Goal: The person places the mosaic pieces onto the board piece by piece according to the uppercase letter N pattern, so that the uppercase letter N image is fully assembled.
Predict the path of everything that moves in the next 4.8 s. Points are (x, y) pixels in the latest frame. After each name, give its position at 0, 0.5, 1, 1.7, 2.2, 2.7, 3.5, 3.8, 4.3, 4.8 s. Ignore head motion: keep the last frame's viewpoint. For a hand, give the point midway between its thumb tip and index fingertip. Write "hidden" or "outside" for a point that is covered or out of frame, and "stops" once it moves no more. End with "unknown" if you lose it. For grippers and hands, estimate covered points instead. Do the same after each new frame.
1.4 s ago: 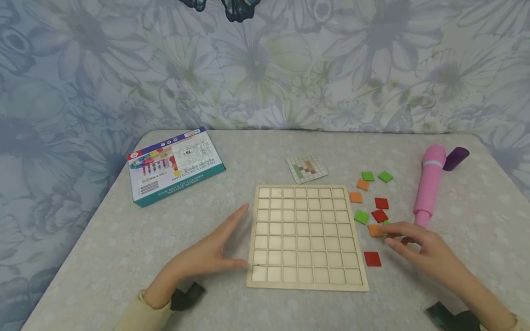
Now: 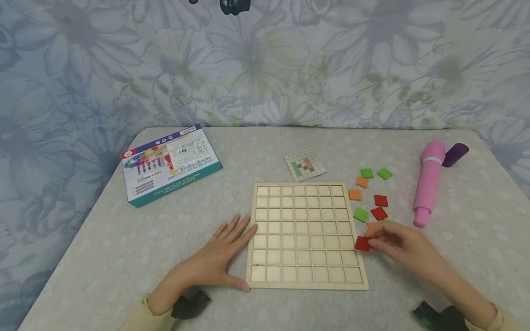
red square tile: (363, 244) (323, 245) (320, 258) stops
green square tile: (389, 226) (389, 226) (389, 226) (389, 226) (388, 226) (389, 229) (282, 242) (275, 251) (274, 258) (272, 260)
right hand: (359, 242) (320, 242) (315, 253) (365, 209) (379, 225) (381, 231) (280, 237) (271, 246) (269, 255) (267, 257)

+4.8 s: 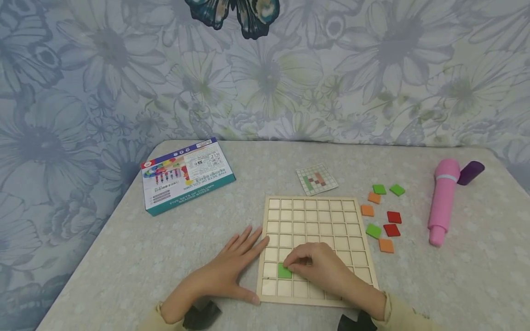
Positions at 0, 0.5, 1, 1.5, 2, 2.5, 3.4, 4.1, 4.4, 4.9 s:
orange square tile: (386, 246) (386, 246) (386, 246) (386, 244) (384, 246) (336, 248) (330, 256) stops
right hand: (279, 268) (326, 238) (369, 222) (376, 242) (375, 242) (333, 243) (327, 247) (386, 226) (381, 227) (380, 232)

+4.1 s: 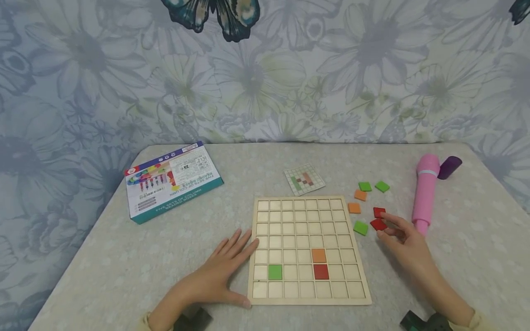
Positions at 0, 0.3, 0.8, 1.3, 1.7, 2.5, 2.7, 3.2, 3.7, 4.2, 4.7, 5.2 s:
red square tile: (378, 224) (376, 226) (375, 231) (361, 228) (306, 246) (305, 255) stops
red square tile: (379, 212) (379, 212) (379, 212) (379, 212) (379, 212) (379, 212) (379, 212) (379, 212) (373, 214) (371, 213) (308, 228) (291, 241)
right hand: (372, 223) (367, 224) (367, 229) (352, 227) (297, 247) (296, 256) (297, 254) (360, 204) (362, 209) (361, 206) (300, 223) (281, 239)

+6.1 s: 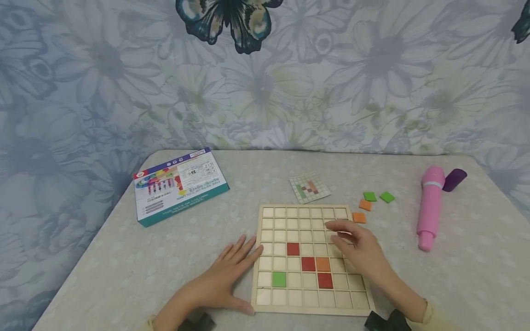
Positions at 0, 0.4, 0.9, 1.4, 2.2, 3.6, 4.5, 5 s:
green square tile: (366, 243) (366, 243) (365, 245) (365, 241) (283, 258) (280, 264) stops
green square tile: (369, 196) (369, 196) (369, 196) (369, 196) (369, 196) (369, 196) (367, 196) (353, 191)
right hand: (321, 231) (357, 235) (356, 242) (354, 239) (273, 258) (363, 189) (361, 194) (348, 185)

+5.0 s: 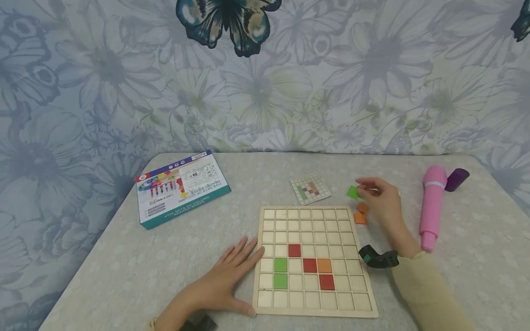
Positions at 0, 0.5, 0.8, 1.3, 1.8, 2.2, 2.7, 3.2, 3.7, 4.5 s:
green square tile: (354, 192) (288, 241) (281, 246) stops
green square tile: (388, 198) (388, 198) (388, 198) (388, 198) (388, 198) (388, 198) (384, 197) (378, 198) (336, 195) (282, 235)
right hand: (349, 185) (284, 231) (276, 239) (273, 244) (315, 210) (378, 190) (375, 194) (370, 195) (327, 194) (273, 233)

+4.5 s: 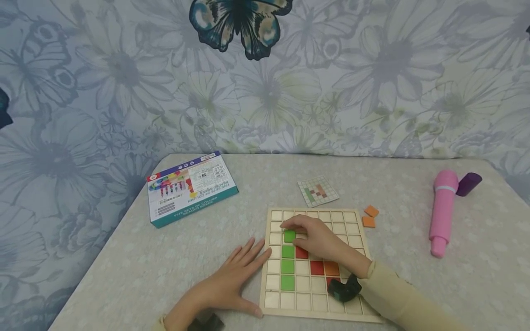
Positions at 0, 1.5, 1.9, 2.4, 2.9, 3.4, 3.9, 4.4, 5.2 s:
orange square tile: (369, 222) (368, 220) (368, 224) (372, 220) (337, 247) (330, 253) stops
orange square tile: (372, 211) (372, 211) (372, 211) (372, 211) (372, 211) (372, 211) (372, 211) (370, 213) (346, 220)
right hand: (280, 234) (361, 215) (361, 221) (362, 217) (326, 246) (322, 250) (357, 211) (359, 209) (337, 219)

